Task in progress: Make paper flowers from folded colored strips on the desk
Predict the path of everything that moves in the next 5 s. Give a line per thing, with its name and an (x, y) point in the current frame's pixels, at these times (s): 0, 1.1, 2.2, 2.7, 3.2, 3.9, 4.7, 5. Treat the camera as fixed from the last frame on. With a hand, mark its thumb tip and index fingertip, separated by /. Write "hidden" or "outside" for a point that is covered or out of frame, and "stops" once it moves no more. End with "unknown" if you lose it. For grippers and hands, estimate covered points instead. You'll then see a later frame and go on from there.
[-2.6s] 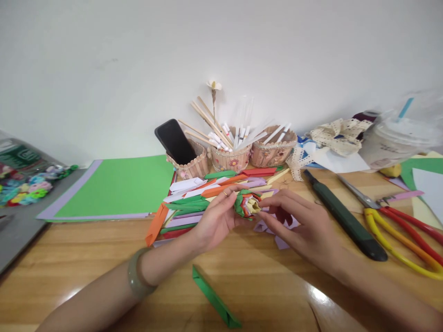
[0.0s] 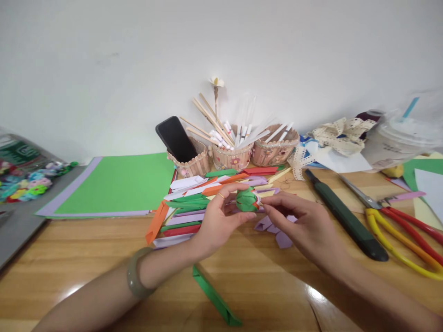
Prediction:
left hand: (257, 215)/(248, 189) (258, 216)/(247, 191) (258, 218)/(253, 191) (255, 209)/(251, 182) (257, 214)/(254, 185) (261, 218)/(259, 186) (253, 207)/(247, 181) (252, 205)/(247, 181)

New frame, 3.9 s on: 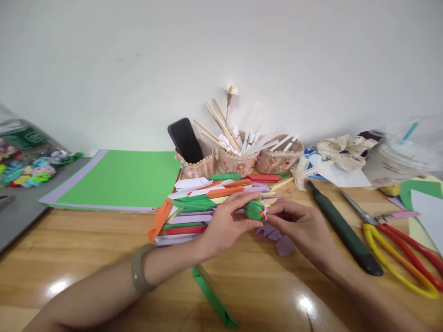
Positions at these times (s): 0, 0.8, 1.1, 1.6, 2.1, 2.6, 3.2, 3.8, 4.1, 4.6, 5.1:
multicolored folded paper flower: (255, 210) (249, 202) (249, 201) (260, 212) (257, 205) (258, 205) (258, 207) stops
left hand: (264, 225)/(264, 193) (257, 212)/(253, 187) (256, 210)/(252, 187) (250, 202)/(264, 203) (254, 209)/(255, 186) (259, 218)/(255, 191) (260, 221)/(256, 194) (261, 221)/(255, 194) (261, 221)/(256, 195) stops
right hand: (263, 214)/(263, 220) (268, 220)/(259, 207) (270, 221)/(259, 208) (272, 210)/(261, 201) (277, 209)/(272, 211) (275, 212)/(269, 214) (273, 211)/(270, 219) (277, 211)/(269, 213) (275, 210)/(268, 215) (271, 212)/(267, 220) (267, 213)/(268, 221)

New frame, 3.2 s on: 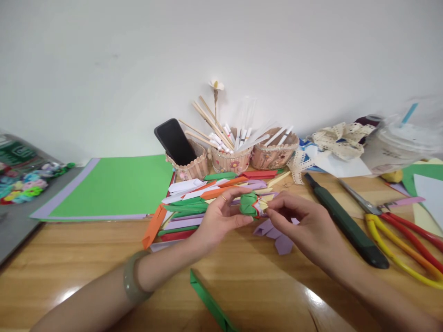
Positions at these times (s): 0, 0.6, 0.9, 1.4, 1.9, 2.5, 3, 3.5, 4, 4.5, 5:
right hand: (268, 210)/(266, 218) (272, 209)/(264, 212) (270, 208)/(264, 213) (266, 210)/(263, 219) (262, 211)/(265, 220) (263, 210)/(261, 216) (262, 216)/(265, 224) (261, 211)/(262, 218) (261, 213)/(264, 222) (260, 214)/(264, 221) (266, 205)/(262, 213)

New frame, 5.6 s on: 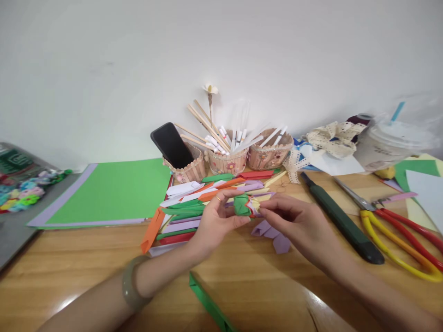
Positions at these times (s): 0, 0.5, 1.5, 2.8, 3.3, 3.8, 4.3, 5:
left hand: (251, 220)/(241, 194) (253, 222)/(243, 197) (254, 226)/(244, 199) (252, 220)/(240, 197) (247, 214)/(248, 192) (240, 202)/(254, 207) (245, 210)/(244, 189) (248, 222)/(244, 200)
right hand: (260, 210)/(253, 215) (261, 209)/(256, 218) (258, 215)/(259, 224) (265, 219)/(260, 216) (277, 206)/(271, 209) (271, 206)/(264, 204) (270, 209)/(270, 218) (272, 211)/(261, 211)

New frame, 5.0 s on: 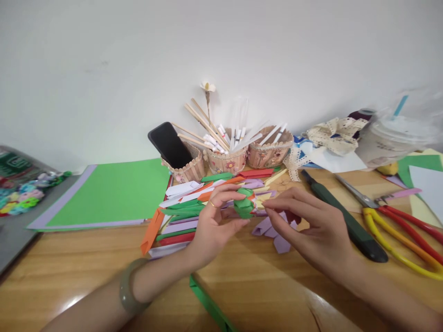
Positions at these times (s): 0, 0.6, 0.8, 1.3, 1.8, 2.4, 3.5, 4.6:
multicolored folded paper flower: (247, 203) (246, 203) (246, 203) (248, 206) (249, 207) (249, 207) (249, 209) (251, 212)
left hand: (248, 222)/(243, 199) (246, 222)/(243, 198) (247, 223)/(243, 199) (248, 225)/(246, 201) (250, 227)/(249, 204) (251, 226)/(248, 203) (250, 227)/(249, 203) (253, 230)/(250, 207)
right hand: (272, 211)/(261, 211) (260, 208)/(261, 212) (262, 208)/(263, 212) (261, 207)/(261, 218) (263, 211)/(261, 220) (264, 209)/(260, 220) (260, 207)/(258, 215) (260, 213)/(266, 221)

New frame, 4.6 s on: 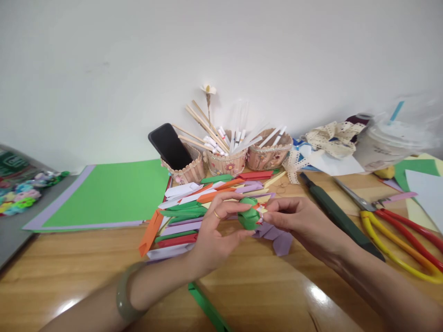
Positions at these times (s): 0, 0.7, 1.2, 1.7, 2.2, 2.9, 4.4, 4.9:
multicolored folded paper flower: (251, 214) (248, 209) (249, 212) (249, 213) (249, 213) (251, 214) (246, 206) (248, 208)
left hand: (253, 232)/(250, 209) (250, 226)/(243, 202) (252, 229)/(251, 207) (251, 231)/(252, 209) (251, 231)/(249, 207) (253, 234)/(253, 211) (250, 221)/(239, 197) (241, 211)/(241, 193)
right hand: (259, 216)/(265, 224) (260, 207)/(260, 214) (261, 212)/(259, 219) (256, 211)/(260, 220) (261, 212)/(258, 219) (259, 215)/(261, 221) (271, 213)/(258, 206) (276, 205)/(266, 203)

